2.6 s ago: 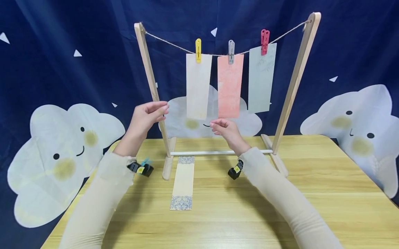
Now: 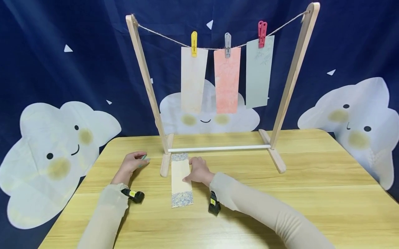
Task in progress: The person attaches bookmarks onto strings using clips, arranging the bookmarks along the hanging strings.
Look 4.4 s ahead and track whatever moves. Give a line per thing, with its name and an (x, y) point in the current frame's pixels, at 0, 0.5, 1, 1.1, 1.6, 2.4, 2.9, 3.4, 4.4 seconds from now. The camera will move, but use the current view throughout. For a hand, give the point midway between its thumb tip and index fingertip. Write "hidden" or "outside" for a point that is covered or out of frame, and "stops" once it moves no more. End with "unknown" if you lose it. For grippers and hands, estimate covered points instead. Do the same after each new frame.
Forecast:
cream bookmark with patterned ends: (181, 179) (181, 179) (183, 178) (185, 179) (192, 178) (190, 153) (185, 133) (181, 113) (171, 84)
teal clothespin: (145, 159) (146, 159) (146, 158) (146, 160) (149, 158) (152, 128) (156, 103) (158, 69) (164, 19)
left hand: (145, 158) (147, 158) (147, 157) (147, 156) (149, 151) (151, 121) (155, 95) (159, 58) (163, 4)
right hand: (184, 173) (185, 175) (187, 171) (188, 170) (193, 169) (195, 147) (192, 129) (189, 110) (180, 83)

